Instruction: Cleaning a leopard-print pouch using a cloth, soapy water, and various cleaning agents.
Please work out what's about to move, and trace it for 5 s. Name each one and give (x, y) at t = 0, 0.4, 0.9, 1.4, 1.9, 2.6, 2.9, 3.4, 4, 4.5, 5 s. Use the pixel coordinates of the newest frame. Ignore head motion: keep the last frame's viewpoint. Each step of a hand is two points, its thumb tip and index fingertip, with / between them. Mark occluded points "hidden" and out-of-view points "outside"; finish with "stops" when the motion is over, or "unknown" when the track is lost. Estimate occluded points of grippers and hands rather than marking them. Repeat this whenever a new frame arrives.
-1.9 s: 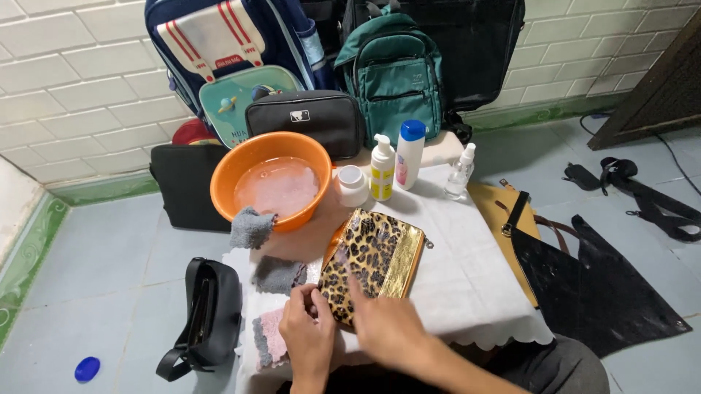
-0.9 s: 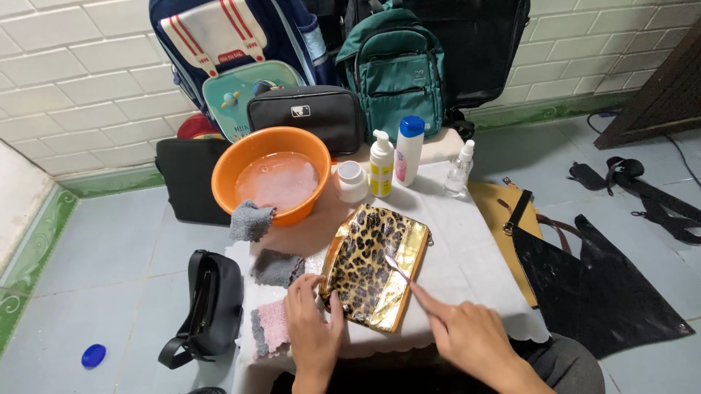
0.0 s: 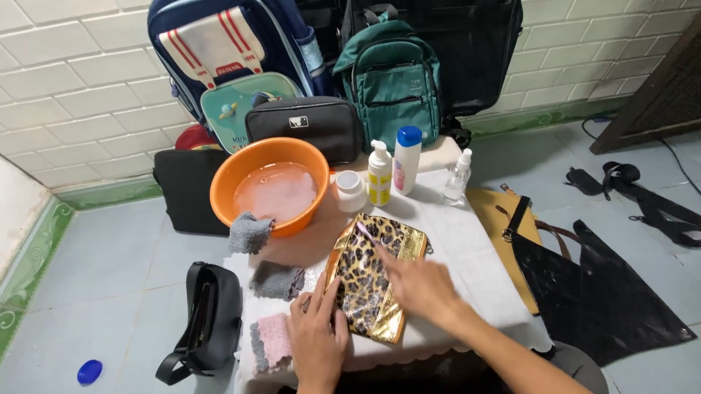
purple and white toothbrush: (384, 254) (375, 276) (380, 249) (387, 246) (400, 245) (417, 303) (411, 325) (400, 339) (421, 330) (461, 286) (453, 293)
left hand: (339, 317)/(336, 279) (339, 315)/(337, 280) (339, 315)/(337, 279) (337, 314)/(335, 279) (335, 313)/(335, 280) (342, 312)/(340, 280) (342, 313)/(339, 281) (343, 312)/(340, 280) (343, 310)/(339, 279) (360, 313)/(340, 278) (377, 325)/(340, 275)
right hand: (395, 268)/(378, 240) (389, 300)/(372, 260) (388, 278)/(382, 239) (393, 270)/(387, 233) (405, 266)/(398, 230) (426, 330)/(408, 315) (431, 344)/(406, 328) (439, 362)/(397, 339) (459, 353)/(418, 327) (486, 305)/(463, 282) (474, 328)/(456, 293)

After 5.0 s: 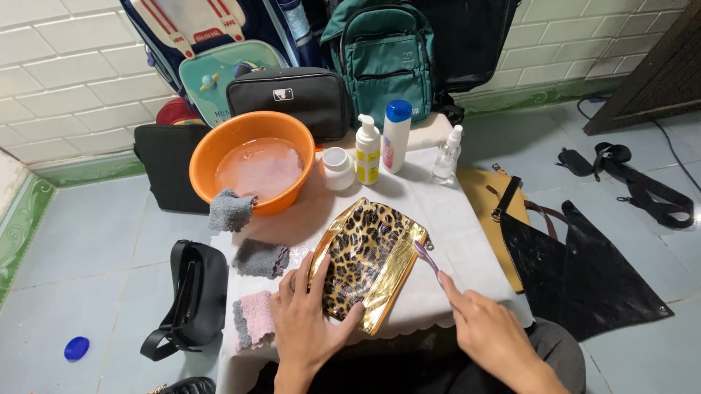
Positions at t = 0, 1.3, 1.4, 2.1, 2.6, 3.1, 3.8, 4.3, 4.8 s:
leopard-print pouch with gold trim: (367, 263) (370, 274) (370, 274) (373, 274) (369, 279) (366, 273) stops
purple and white toothbrush: (440, 275) (382, 361) (409, 332) (388, 255) (378, 247) (286, 180) (289, 163) (305, 173) (447, 217)
left hand: (362, 306)/(325, 257) (335, 296)/(327, 259) (334, 296)/(326, 259) (320, 291)/(313, 258) (321, 295)/(311, 262) (326, 296)/(310, 267) (325, 297)/(310, 269) (324, 295)/(306, 267) (320, 283)/(307, 254)
right hand: (460, 309)/(444, 274) (408, 385)/(386, 365) (428, 363)/(408, 324) (399, 286)/(388, 253) (392, 271)/(373, 254) (265, 182)/(269, 180) (272, 165)/(279, 166) (305, 179)/(303, 178) (448, 236)/(456, 221)

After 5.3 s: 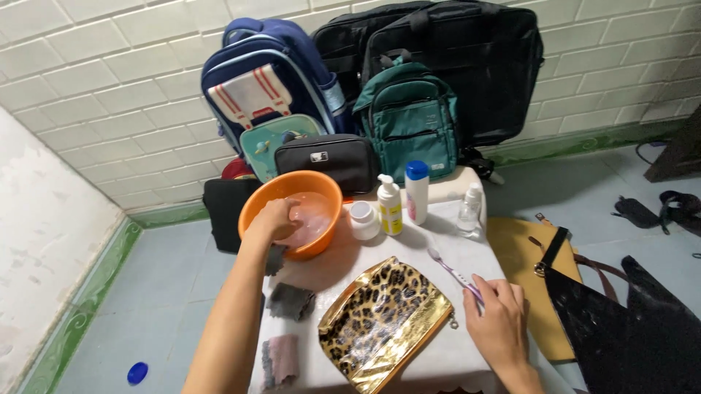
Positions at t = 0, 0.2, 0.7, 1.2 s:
wet pink cloth: (306, 221) (303, 223) (302, 214) (289, 212)
left hand: (295, 227)/(298, 206) (296, 233)/(312, 212) (305, 204)/(303, 200) (283, 205)/(288, 201)
right hand: (468, 295)/(474, 278) (479, 291)/(485, 274) (469, 277)/(465, 263) (284, 213)/(280, 208)

